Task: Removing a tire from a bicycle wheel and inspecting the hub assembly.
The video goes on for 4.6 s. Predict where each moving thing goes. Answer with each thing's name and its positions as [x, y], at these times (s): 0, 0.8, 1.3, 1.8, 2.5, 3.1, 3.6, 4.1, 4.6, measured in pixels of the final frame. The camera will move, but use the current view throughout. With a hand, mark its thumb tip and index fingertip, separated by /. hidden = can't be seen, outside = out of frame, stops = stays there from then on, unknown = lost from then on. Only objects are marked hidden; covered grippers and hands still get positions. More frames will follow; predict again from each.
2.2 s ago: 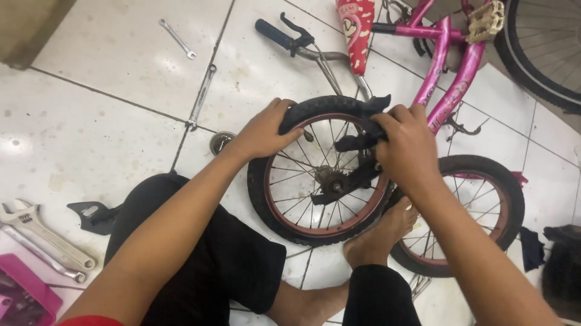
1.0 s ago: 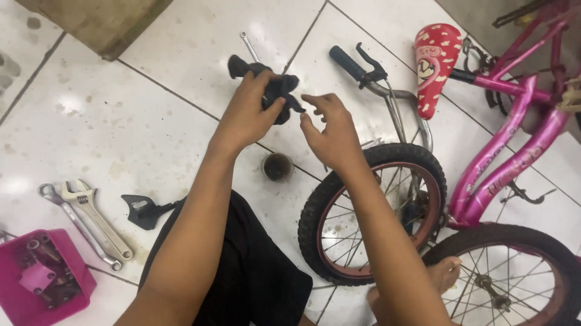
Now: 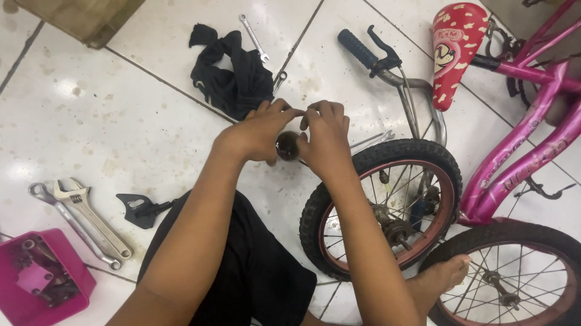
small round plastic cup: [288, 146] [300, 138] [322, 140] [354, 175] [397, 266] [386, 249] [384, 248] [379, 247] [376, 240]
left hand: [262, 164]/[297, 116] [284, 160]/[303, 126] [315, 168]/[331, 126] [353, 207]/[358, 162] [401, 297]/[409, 236] [388, 275]/[391, 233] [381, 270]/[394, 233] [379, 269]/[388, 232] [378, 261]/[386, 223]
right hand: [306, 137]/[304, 130] [299, 147]/[301, 133] [326, 144]/[331, 142] [364, 177]/[367, 178] [414, 284]/[404, 261] [398, 268]/[390, 251] [393, 259]/[390, 255] [397, 266]/[389, 257] [395, 258]/[389, 247]

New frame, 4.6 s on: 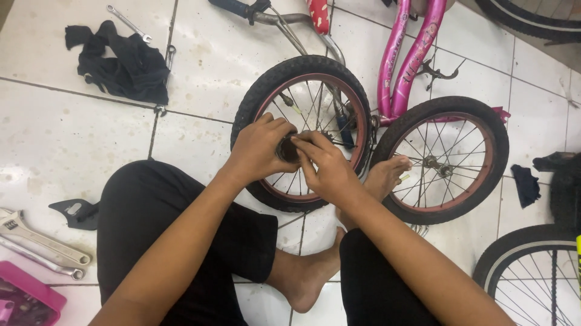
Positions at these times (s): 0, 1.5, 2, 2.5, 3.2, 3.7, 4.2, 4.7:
small round plastic cup: [288, 149] [205, 95] [197, 93] [190, 94] [192, 93] [201, 103] [187, 103] [187, 103]
small dark scrubbing pad: hidden hidden hidden hidden hidden [202, 88] [302, 68] [347, 86]
left hand: [300, 168]/[295, 134] [223, 112]/[199, 77] [213, 105]/[188, 75] [202, 107]/[183, 78] [196, 107]/[183, 82] [202, 119]/[192, 94] [211, 97]/[236, 60] [272, 77]/[264, 86]
right hand: [297, 149]/[290, 143] [214, 92]/[207, 91] [202, 88]/[195, 83] [194, 92]/[187, 86] [187, 92]/[186, 91] [188, 93]/[185, 84] [274, 69]/[286, 54] [340, 88]/[353, 84]

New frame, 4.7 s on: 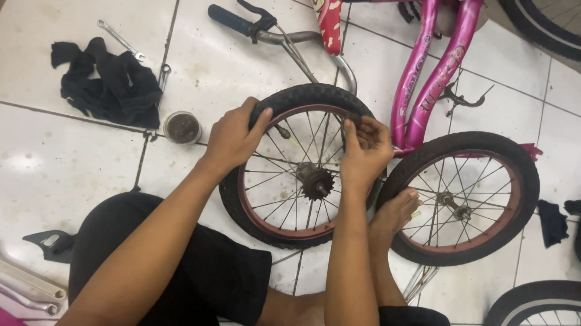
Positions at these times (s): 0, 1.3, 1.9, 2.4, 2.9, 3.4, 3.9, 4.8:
small dark scrubbing pad: [356, 120] [360, 129] [357, 124] [372, 131] [337, 115] [340, 114] stops
left hand: [270, 110]/[262, 117] [257, 106]/[253, 119] [258, 105]/[254, 117] [258, 103]/[253, 115] [261, 103]/[256, 114] [250, 100]/[257, 113] stops
right hand: [348, 123]/[362, 119] [355, 124]/[356, 120] [350, 122]/[350, 117] [362, 127]/[362, 122] [330, 114]/[329, 108] [336, 112]/[334, 106] [343, 115]/[342, 109] [338, 114]/[341, 108]

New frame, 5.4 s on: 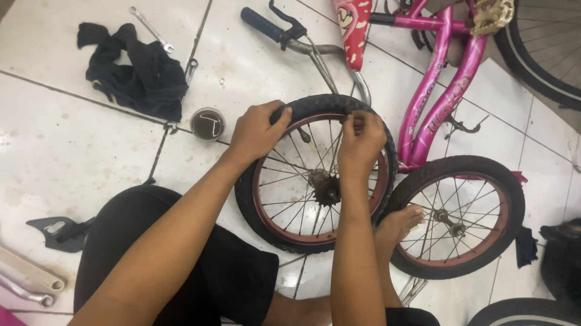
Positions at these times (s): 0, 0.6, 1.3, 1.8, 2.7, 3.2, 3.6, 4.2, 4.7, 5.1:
small dark scrubbing pad: [358, 122] [315, 128] [300, 132] [306, 133] [298, 132] [307, 124] [347, 110] [396, 126] [364, 117] [323, 123]
left hand: [289, 109]/[287, 117] [287, 105]/[288, 115] [277, 106]/[286, 122] [277, 105]/[285, 120] [286, 107]/[286, 119] [279, 105]/[282, 125] [290, 118]/[283, 119] [290, 154]/[269, 127] [273, 141]/[263, 132] [271, 118]/[272, 141]
right hand: [353, 119]/[352, 114] [311, 124]/[308, 120] [293, 130]/[291, 126] [300, 131]/[298, 128] [292, 131]/[290, 126] [300, 124]/[299, 121] [340, 109]/[341, 105] [393, 126]/[396, 126] [361, 122]/[364, 116] [321, 122]/[319, 117]

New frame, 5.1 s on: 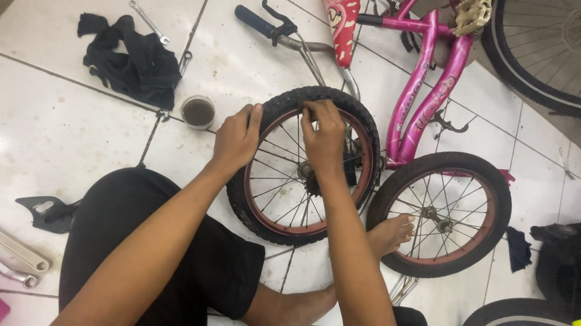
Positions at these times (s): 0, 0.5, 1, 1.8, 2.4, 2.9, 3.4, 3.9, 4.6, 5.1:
small dark scrubbing pad: [309, 111] [318, 111] [329, 108] [313, 110] [347, 113] [353, 115] [344, 114] [329, 111] stops
left hand: [257, 104]/[259, 129] [256, 101]/[260, 127] [261, 116]/[263, 115] [270, 117]/[269, 96] [275, 104]/[262, 122] [273, 104]/[263, 123] [274, 104]/[264, 123] [272, 104]/[263, 123] [268, 102]/[261, 125] [273, 105]/[261, 124]
right hand: [306, 111]/[304, 106] [313, 113]/[310, 110] [327, 111]/[326, 105] [310, 109]/[310, 105] [344, 113]/[343, 106] [351, 114]/[351, 110] [341, 114]/[340, 109] [329, 112]/[326, 107] [321, 111]/[319, 107] [326, 107]/[325, 102]

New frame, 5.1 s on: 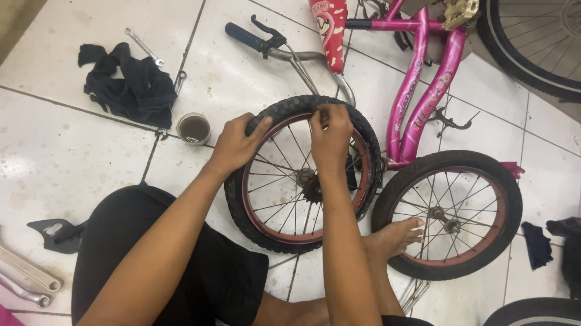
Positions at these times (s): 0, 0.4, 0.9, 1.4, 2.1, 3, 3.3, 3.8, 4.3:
small dark scrubbing pad: [322, 116] [305, 120] [327, 124] [311, 116] [331, 116] [317, 114] [284, 128] [291, 128] [310, 122]
left hand: [267, 115]/[258, 135] [276, 137]/[260, 119] [275, 128]/[258, 116] [273, 128]/[265, 116] [277, 127]/[269, 117] [273, 140]/[267, 116] [269, 139]/[264, 115] stops
right hand: [319, 114]/[318, 109] [301, 118]/[300, 114] [326, 126]/[326, 120] [308, 115]/[307, 110] [327, 116]/[326, 111] [313, 113]/[312, 111] [279, 126]/[276, 123] [282, 126]/[281, 122] [303, 122]/[301, 118]

